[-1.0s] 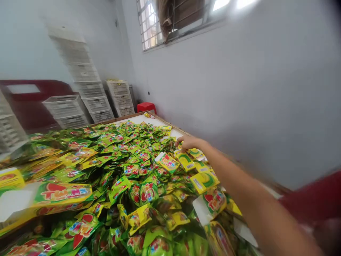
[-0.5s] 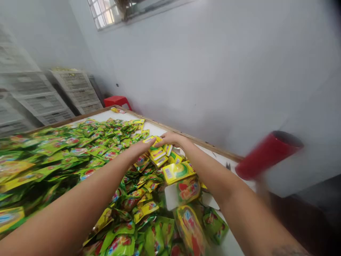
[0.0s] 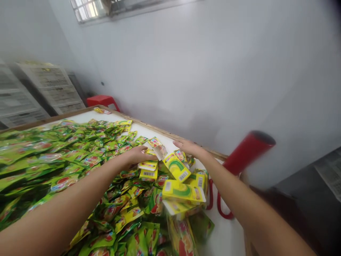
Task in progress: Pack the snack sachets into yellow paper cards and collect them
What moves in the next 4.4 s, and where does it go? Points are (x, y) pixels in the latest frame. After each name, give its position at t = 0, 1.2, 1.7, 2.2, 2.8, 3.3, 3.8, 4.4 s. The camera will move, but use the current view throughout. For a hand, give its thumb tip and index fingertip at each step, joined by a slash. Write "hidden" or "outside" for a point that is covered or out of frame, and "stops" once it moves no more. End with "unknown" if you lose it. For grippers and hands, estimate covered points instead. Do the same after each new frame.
bunch of yellow paper cards: (173, 174) (180, 191) (180, 191) (192, 190) (184, 197) (192, 224) outside hidden

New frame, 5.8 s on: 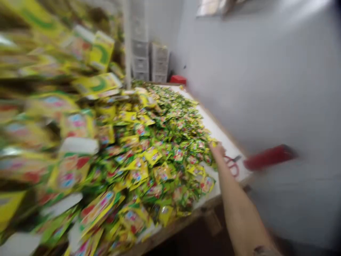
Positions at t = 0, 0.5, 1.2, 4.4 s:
yellow paper card: (214, 146) (195, 187) outside outside

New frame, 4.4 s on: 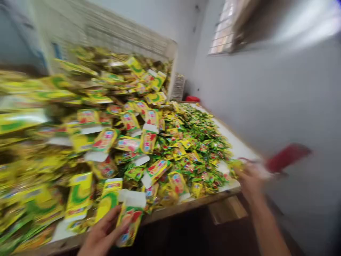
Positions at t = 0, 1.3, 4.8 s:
yellow paper card: (129, 219) outside hidden
yellow-green snack sachet: (236, 168) outside hidden
left hand: (128, 213)/(127, 205) outside unknown
right hand: (229, 162)/(231, 163) (149, 255)/(134, 251) unknown

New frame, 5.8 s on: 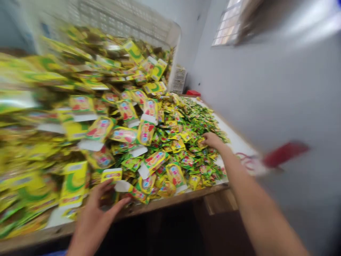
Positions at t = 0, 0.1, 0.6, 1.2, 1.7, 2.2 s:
yellow paper card: (135, 193) (135, 194) (135, 192) (138, 216) (135, 228) outside
yellow-green snack sachet: (202, 142) (203, 143) (177, 161) (142, 209) (140, 220) (130, 246)
right hand: (200, 133)/(201, 134) (199, 133)/(200, 134) (177, 161)/(179, 154) (141, 215)/(132, 211) (143, 221)/(140, 219) (140, 245)/(132, 237)

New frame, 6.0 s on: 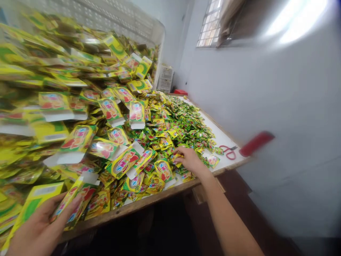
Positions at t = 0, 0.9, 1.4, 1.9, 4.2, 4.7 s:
yellow paper card: hidden (115, 218) (120, 242) outside outside hidden
yellow-green snack sachet: hidden (183, 165) (140, 210) (120, 248) hidden hidden
right hand: (176, 160)/(175, 154) (182, 159)/(187, 157) (138, 216)/(132, 218) (128, 239)/(119, 244) outside/(132, 246) (182, 162)/(178, 159)

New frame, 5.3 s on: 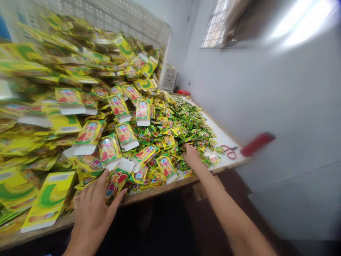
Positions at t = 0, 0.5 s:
yellow-green snack sachet: (186, 147) (163, 177)
left hand: (119, 189)/(105, 172) (120, 184)/(110, 167)
right hand: (185, 152)/(184, 147) (166, 179)/(168, 166)

